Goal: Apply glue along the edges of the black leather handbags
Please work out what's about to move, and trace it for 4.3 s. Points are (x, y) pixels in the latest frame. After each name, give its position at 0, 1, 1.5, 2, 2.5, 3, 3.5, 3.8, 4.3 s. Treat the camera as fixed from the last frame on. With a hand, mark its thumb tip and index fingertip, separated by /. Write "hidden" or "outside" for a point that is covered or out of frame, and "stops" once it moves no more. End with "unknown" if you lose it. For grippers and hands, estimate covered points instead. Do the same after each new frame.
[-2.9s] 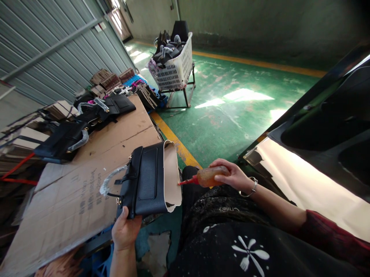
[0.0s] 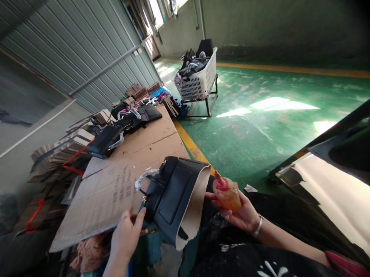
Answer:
amber glue bottle with red nozzle: (227, 195) (256, 179) (241, 169) (228, 171) (247, 174) (232, 167) (218, 158) (214, 154) (218, 161)
black leather handbag with pocket and wrapped handle: (173, 198) (165, 176) (162, 167) (167, 166) (173, 164) (167, 159) (159, 158) stops
right hand: (232, 182)/(213, 191) (268, 171)/(252, 169) (247, 167)/(244, 161) (230, 173)/(229, 165) (251, 174)/(251, 166) (235, 167)/(234, 161) (219, 158)/(219, 153) (214, 154)/(214, 150) (220, 160)/(219, 155)

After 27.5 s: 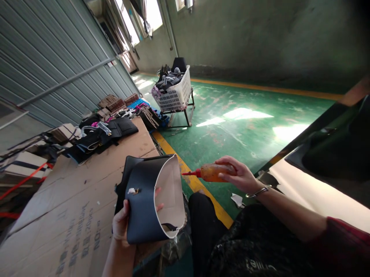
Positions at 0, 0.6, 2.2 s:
amber glue bottle with red nozzle: (214, 173) (208, 167) (211, 177)
right hand: (218, 174)/(217, 165) (211, 169)/(210, 162) (215, 176)/(211, 169)

